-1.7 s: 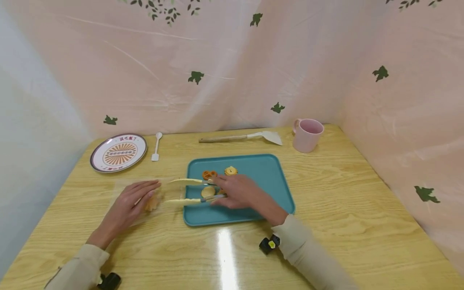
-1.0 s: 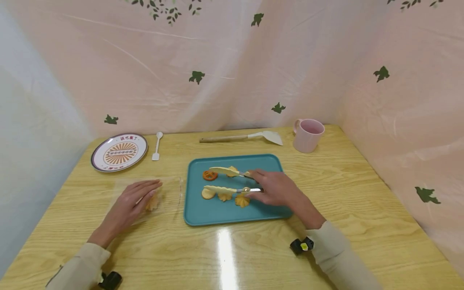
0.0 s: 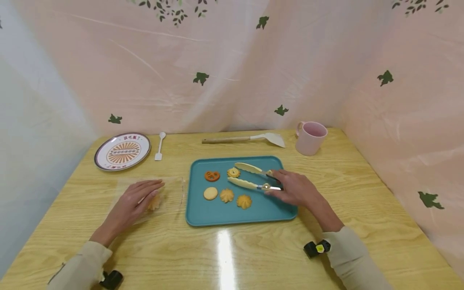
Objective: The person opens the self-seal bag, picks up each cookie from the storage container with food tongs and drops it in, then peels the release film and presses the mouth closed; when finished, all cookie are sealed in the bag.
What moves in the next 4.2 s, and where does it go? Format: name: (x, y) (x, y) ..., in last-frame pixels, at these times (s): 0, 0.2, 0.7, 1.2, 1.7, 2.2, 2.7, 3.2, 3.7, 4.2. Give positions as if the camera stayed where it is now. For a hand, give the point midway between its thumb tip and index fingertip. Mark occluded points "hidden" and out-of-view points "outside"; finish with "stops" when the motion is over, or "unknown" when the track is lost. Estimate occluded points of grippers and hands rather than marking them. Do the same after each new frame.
cream-tipped food tongs: (260, 179) (259, 179) (259, 179) (259, 179) (256, 180) (248, 183) (235, 188) (219, 190) (208, 192) (198, 193)
pale ring-shaped cookie: (233, 172) (233, 172) (233, 173) (233, 173) (228, 174) (219, 179) (205, 186) (189, 190) (178, 193) (168, 195)
right hand: (269, 184) (268, 185) (268, 184) (268, 183) (266, 183) (257, 187) (245, 190) (230, 193) (220, 196) (209, 196)

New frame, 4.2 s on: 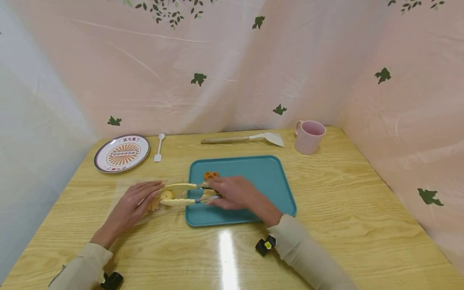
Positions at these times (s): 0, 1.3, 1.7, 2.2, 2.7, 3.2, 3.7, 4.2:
cream-tipped food tongs: (197, 193) (186, 193) (186, 193) (195, 192) (215, 186) (234, 180) (239, 177) (239, 178)
right hand: (208, 196) (196, 196) (196, 196) (206, 196) (225, 189) (242, 183) (249, 181) (247, 181)

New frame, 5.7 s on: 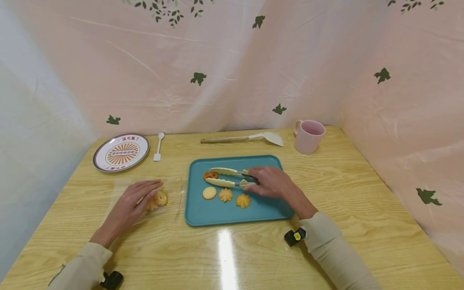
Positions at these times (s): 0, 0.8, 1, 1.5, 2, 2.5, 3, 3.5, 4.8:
cream-tipped food tongs: (237, 178) (236, 178) (235, 179) (232, 181) (225, 186) (215, 190) (203, 192) (194, 193) (186, 192)
brown pretzel-shaped cookie: (210, 176) (210, 176) (208, 177) (204, 179) (195, 186) (184, 191) (172, 193) (164, 195) (159, 195)
right hand: (245, 181) (245, 182) (244, 182) (243, 184) (235, 189) (225, 191) (212, 194) (204, 195) (198, 198)

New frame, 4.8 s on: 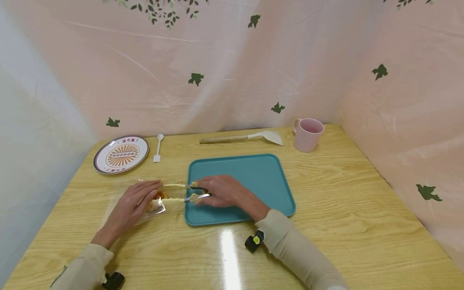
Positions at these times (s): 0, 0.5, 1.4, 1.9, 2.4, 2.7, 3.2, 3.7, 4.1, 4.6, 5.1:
cream-tipped food tongs: (186, 193) (185, 193) (195, 193) (203, 189) (212, 186) (223, 184) (241, 187) (259, 192) (269, 199) (273, 203) (273, 204)
right hand: (197, 198) (196, 197) (205, 194) (213, 192) (221, 188) (232, 187) (250, 190) (269, 196) (279, 203) (283, 207) (283, 208)

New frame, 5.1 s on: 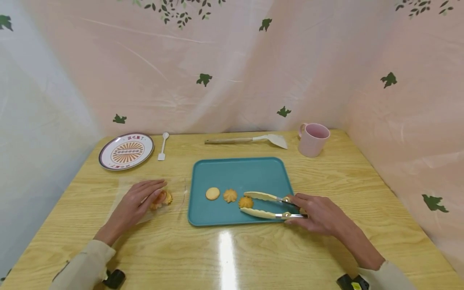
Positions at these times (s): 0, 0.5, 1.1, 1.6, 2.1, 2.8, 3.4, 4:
cream-tipped food tongs: (277, 207) (276, 206) (275, 203) (268, 201) (247, 195) (230, 192) (217, 192) (207, 193)
golden swirl cookie: (246, 202) (246, 201) (244, 199) (237, 195) (215, 192) (198, 191) (186, 193) (175, 194)
right hand: (287, 211) (286, 210) (286, 208) (278, 204) (257, 198) (240, 195) (226, 194) (216, 194)

